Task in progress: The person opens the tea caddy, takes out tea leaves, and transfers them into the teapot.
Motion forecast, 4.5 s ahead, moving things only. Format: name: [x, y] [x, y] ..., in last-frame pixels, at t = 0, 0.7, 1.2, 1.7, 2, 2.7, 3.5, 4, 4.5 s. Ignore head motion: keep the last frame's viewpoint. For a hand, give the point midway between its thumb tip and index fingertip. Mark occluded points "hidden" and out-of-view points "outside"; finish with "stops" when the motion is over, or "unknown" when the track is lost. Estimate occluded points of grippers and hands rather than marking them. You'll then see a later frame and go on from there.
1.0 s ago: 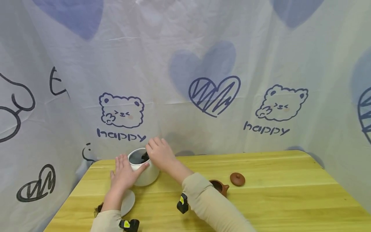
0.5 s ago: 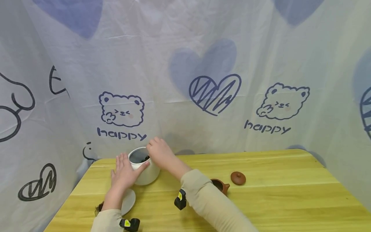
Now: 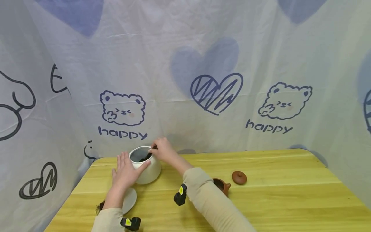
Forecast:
right hand: [152, 150] [151, 144] [149, 150] [150, 150] [150, 150] [152, 151] [156, 147] [159, 146] [163, 146]

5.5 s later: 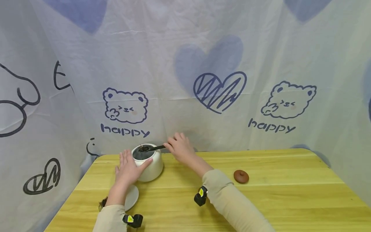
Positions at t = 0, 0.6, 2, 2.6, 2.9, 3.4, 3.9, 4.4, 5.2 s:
dark long-handled tea scoop: [159, 148] [161, 146] [185, 144] [207, 155] [220, 164] [234, 176] [236, 181] stops
scoopful of dark tea leaves: [144, 148] [147, 147] [169, 143] [190, 153] [203, 161] [217, 173] [220, 180] [220, 182] [219, 185]
right hand: [167, 144] [171, 143] [199, 143] [221, 154] [235, 163] [248, 175] [248, 179] [248, 180] [246, 181]

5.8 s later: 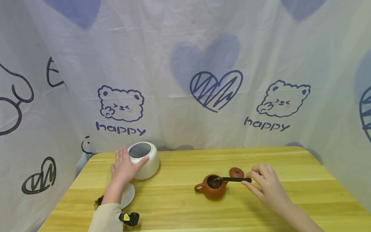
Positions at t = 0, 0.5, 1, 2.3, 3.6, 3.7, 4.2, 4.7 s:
dark long-handled tea scoop: [231, 179] [232, 180] [228, 171] [183, 149] [153, 145] [151, 145] [147, 152] [147, 152]
right hand: [240, 178] [241, 177] [239, 170] [192, 147] [157, 140] [155, 140] [148, 144] [148, 148]

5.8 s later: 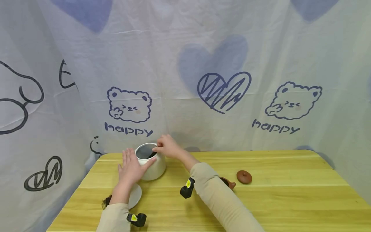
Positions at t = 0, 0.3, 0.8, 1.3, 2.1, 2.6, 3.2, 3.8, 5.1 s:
dark long-handled tea scoop: [153, 154] [153, 153] [156, 150] [158, 149] [162, 146] [163, 146] [166, 147] [180, 144] [230, 166]
scoopful of dark tea leaves: hidden hidden [143, 156] [144, 154] [149, 148] [149, 148] [153, 147] [165, 144] [212, 161]
right hand: [157, 149] [158, 148] [162, 146] [165, 145] [171, 143] [173, 144] [176, 144] [190, 144] [242, 166]

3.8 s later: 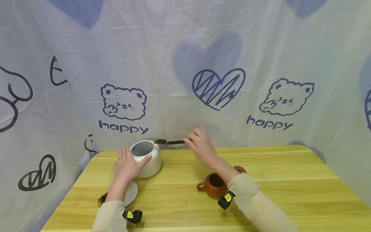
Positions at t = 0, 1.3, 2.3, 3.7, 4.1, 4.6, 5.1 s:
dark long-handled tea scoop: [175, 142] [225, 162] [237, 175] [233, 177] [234, 175] [237, 180] [239, 177]
scoopful of dark tea leaves: [160, 141] [207, 158] [221, 173] [218, 180] [217, 181] hidden hidden
right hand: [185, 141] [236, 162] [250, 175] [240, 174] [243, 172] [249, 178] [249, 178]

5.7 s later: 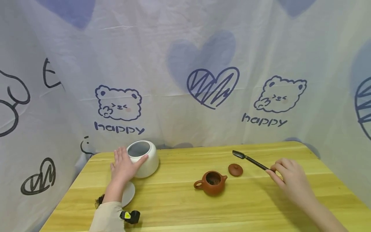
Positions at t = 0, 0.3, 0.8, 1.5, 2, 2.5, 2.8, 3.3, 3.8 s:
dark long-handled tea scoop: [253, 162] [262, 157] [272, 160] [274, 167] [274, 169] stops
right hand: [263, 171] [270, 168] [279, 169] [281, 176] [277, 179] [277, 179] [276, 174] [280, 165] [282, 157]

